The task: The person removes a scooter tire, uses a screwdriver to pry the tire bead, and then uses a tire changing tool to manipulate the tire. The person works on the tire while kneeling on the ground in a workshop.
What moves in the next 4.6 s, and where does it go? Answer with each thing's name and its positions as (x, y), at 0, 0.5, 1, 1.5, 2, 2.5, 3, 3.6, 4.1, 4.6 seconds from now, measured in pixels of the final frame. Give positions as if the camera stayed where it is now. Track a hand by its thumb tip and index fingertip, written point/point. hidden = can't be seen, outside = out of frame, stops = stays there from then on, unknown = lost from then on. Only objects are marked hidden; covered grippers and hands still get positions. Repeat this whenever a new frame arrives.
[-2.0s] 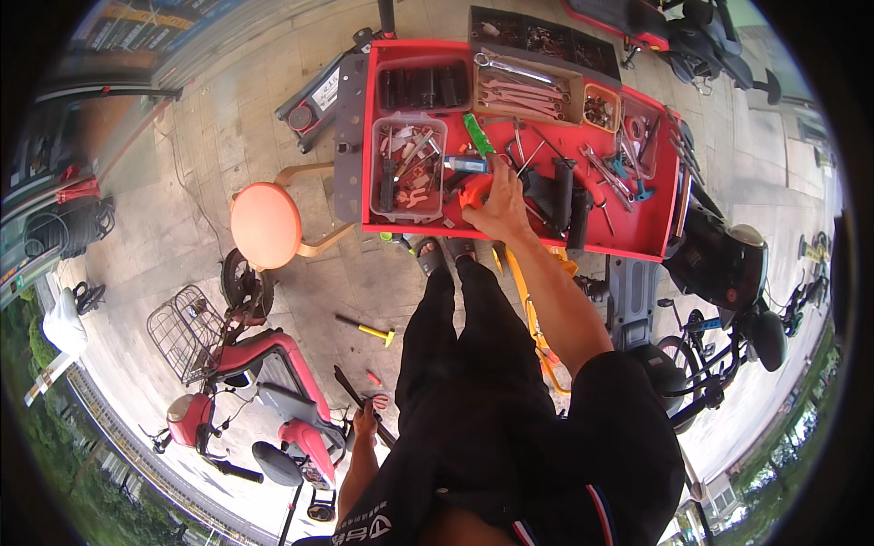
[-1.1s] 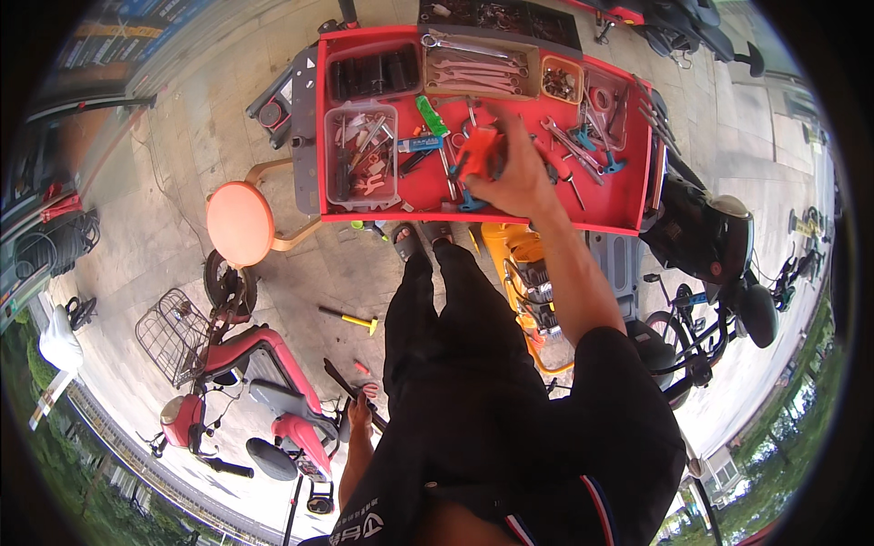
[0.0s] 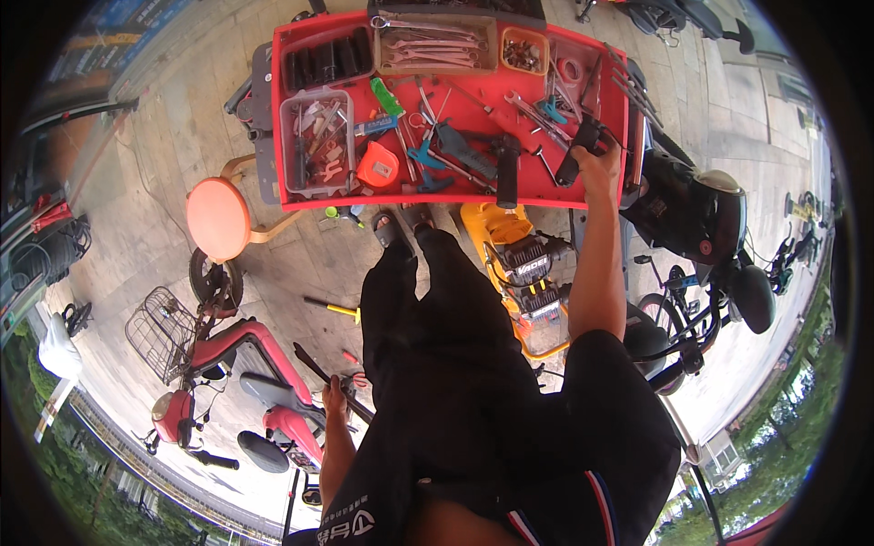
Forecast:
black rubber handlebar grip: (578, 150) (558, 132) hidden hidden hidden hidden hidden hidden hidden hidden
pair of steel tire levers: (333, 384) (343, 388) (361, 394) (368, 398) (444, 428) (428, 434) (397, 366) (381, 393) stops
blue-handled screwdriver: hidden hidden hidden (509, 90) (347, 253) (374, 348) (340, 378) (335, 413) (343, 411) (347, 416)
scooter wheel with black tire: hidden hidden (342, 405) (342, 405) (342, 405) (342, 405) (342, 405) (346, 408) (361, 410) (359, 411)
left hand: (332, 374)/(340, 378) (340, 379)/(349, 383) (359, 385)/(367, 391) (364, 388)/(373, 391) (440, 422)/(452, 421) (430, 433)/(438, 433) (400, 365)/(406, 366) (340, 425)/(331, 427) (365, 426)/(355, 429) (359, 423)/(351, 427)
right hand: (574, 146)/(596, 131) (495, 124)/(493, 114) (480, 129)/(489, 123) (509, 81)/(514, 73) (341, 266)/(340, 249) (373, 353)/(373, 344) (342, 380)/(342, 376) (336, 414)/(334, 412) (344, 410)/(341, 410) (348, 415)/(345, 414)

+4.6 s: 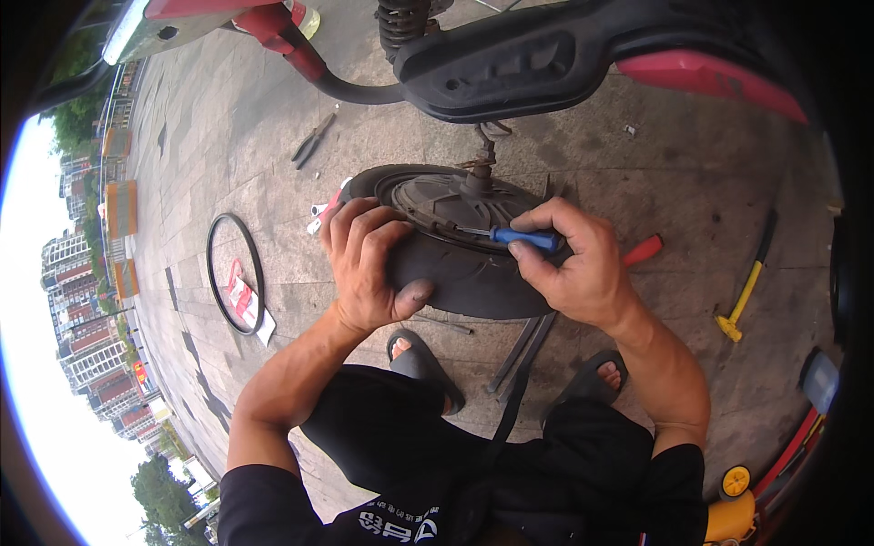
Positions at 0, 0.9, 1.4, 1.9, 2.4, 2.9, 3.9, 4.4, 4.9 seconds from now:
blue-handled screwdriver: (509, 236) (510, 202) (524, 172) (512, 178) (510, 180) (511, 173) (491, 210) stops
scooter wheel with black tire: (451, 243) (464, 233) (474, 214) (474, 221) (481, 219) (482, 211) (463, 238) (463, 243) (471, 236)
left hand: (440, 285)/(404, 221) (462, 260)/(443, 206) (468, 217)/(455, 173) (469, 225)/(455, 183) (485, 219)/(470, 172) (466, 152)/(451, 150) (435, 196)/(434, 182) (443, 218)/(447, 211) (448, 215)/(454, 210)
right hand: (516, 246)/(520, 227) (518, 198)/(514, 182) (530, 163)/(531, 146) (523, 156)/(524, 164) (517, 186)/(537, 185) (516, 169)/(530, 181) (491, 209)/(507, 219) (491, 209)/(511, 214) (496, 214)/(522, 233)

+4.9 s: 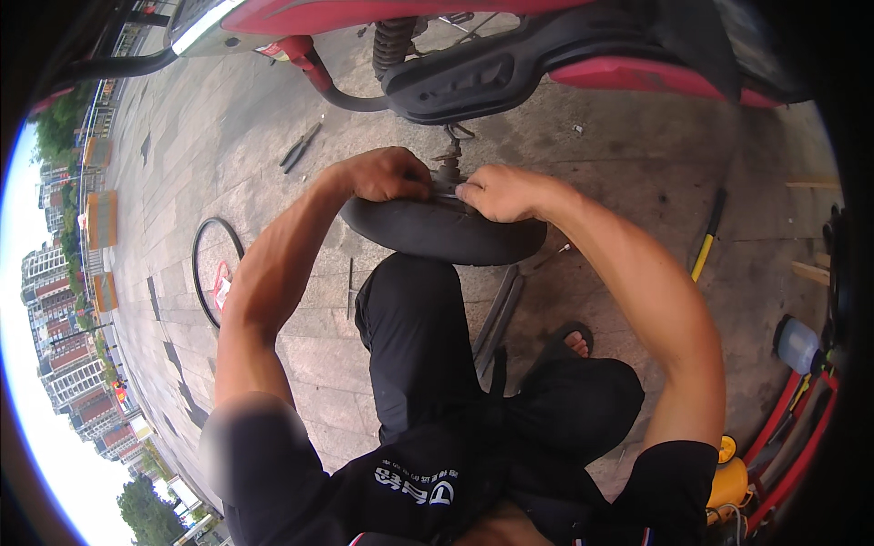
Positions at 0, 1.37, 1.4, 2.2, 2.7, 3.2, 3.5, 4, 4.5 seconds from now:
blue-handled screwdriver: (459, 192) (477, 199) (476, 199) (482, 193) (482, 195) stops
right hand: (461, 195)/(483, 210) (496, 200)/(500, 199) (497, 199)/(500, 199) (511, 197)/(515, 197) (515, 202)/(516, 197) (509, 204)/(517, 199) (517, 206)/(520, 201) (521, 197)/(516, 193) (517, 207)/(523, 209)

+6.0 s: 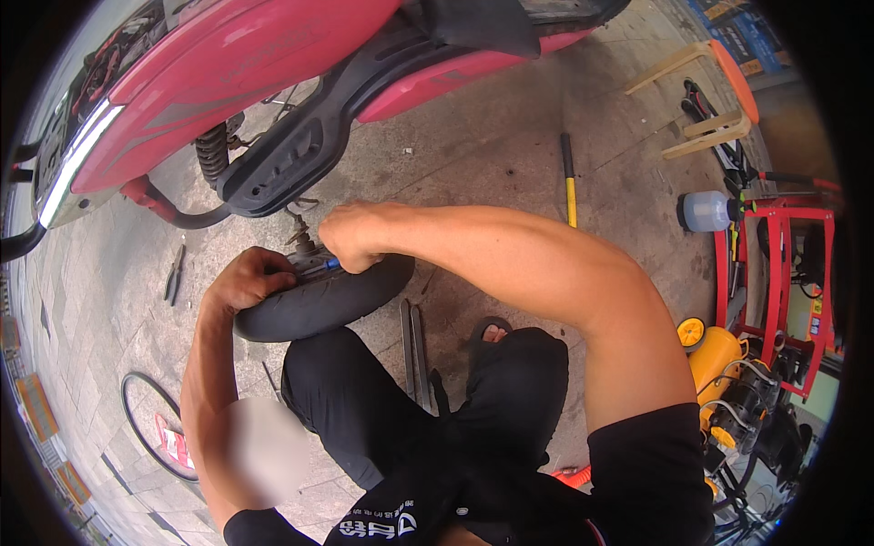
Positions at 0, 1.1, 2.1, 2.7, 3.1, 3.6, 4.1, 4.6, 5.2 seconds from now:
blue-handled screwdriver: (328, 265) (319, 263) (341, 261) (361, 249) (355, 247) (345, 258) (338, 262) stops
left hand: (290, 284)/(292, 281) (286, 283)/(287, 281) (302, 279)/(303, 275) (315, 270)/(319, 263) (312, 273)/(315, 268) (303, 279)/(304, 274) (298, 281)/(301, 275) (296, 281)/(297, 277) (291, 282)/(292, 280)
right hand: (368, 256)/(358, 255) (346, 260)/(355, 257) (355, 257)/(370, 260) (368, 249)/(369, 246) (365, 248)/(363, 234) (360, 266)/(365, 255) (341, 262)/(352, 254) (344, 264)/(348, 252) (346, 270)/(348, 255)

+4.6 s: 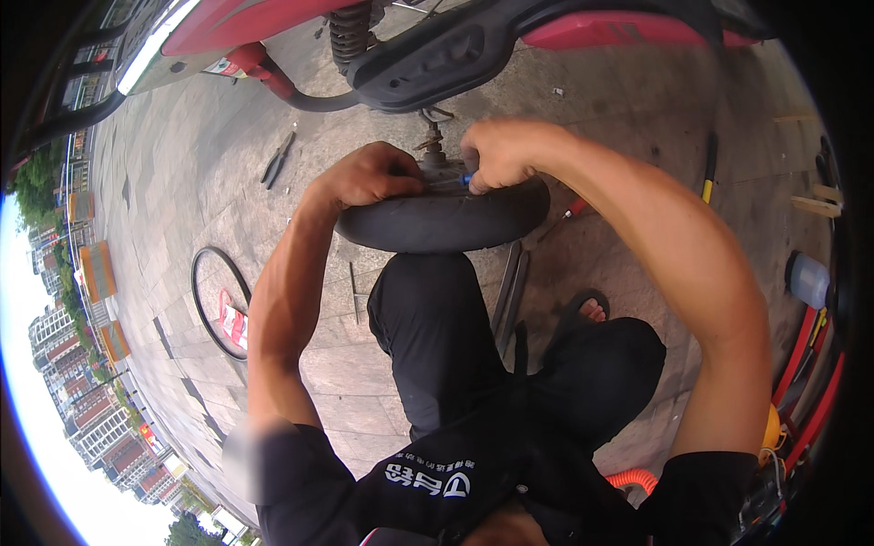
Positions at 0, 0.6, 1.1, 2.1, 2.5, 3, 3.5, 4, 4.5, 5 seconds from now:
right hand: (475, 186)/(482, 175) (476, 192)/(480, 177) (474, 185)/(479, 174) (473, 190)/(479, 178) (461, 184)/(475, 178) (453, 183)/(463, 178) (451, 183)/(453, 185) (445, 190)/(447, 181) stops

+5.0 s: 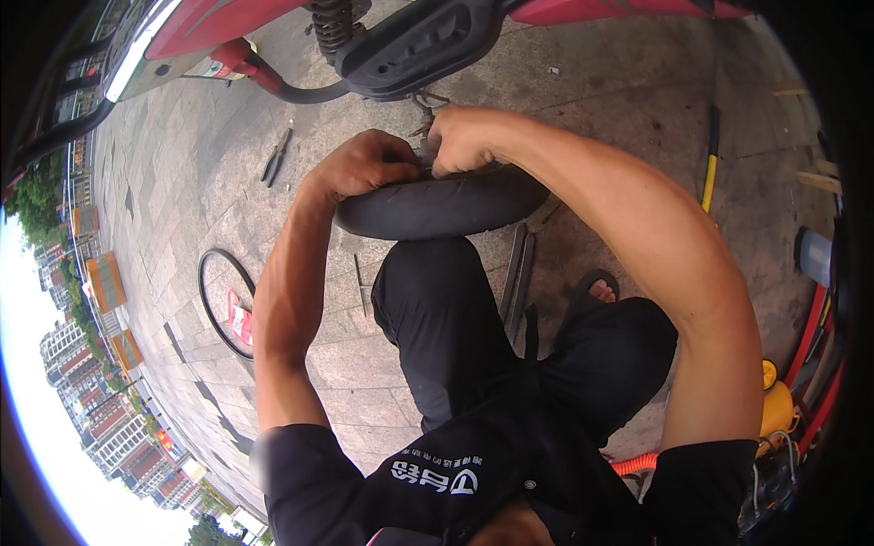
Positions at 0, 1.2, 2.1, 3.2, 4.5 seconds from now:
scooter wheel with black tire: (442, 198) (442, 199) (441, 195) (449, 176) (442, 149)
left hand: (413, 175)/(414, 173) (412, 175)/(413, 173) (410, 174)/(411, 172) (381, 218)/(345, 159) (409, 176)/(408, 121)
right hand: (440, 173)/(442, 162) (438, 168)/(435, 156) (486, 146)/(488, 141) (649, 214)/(659, 204) (483, 161)/(462, 111)

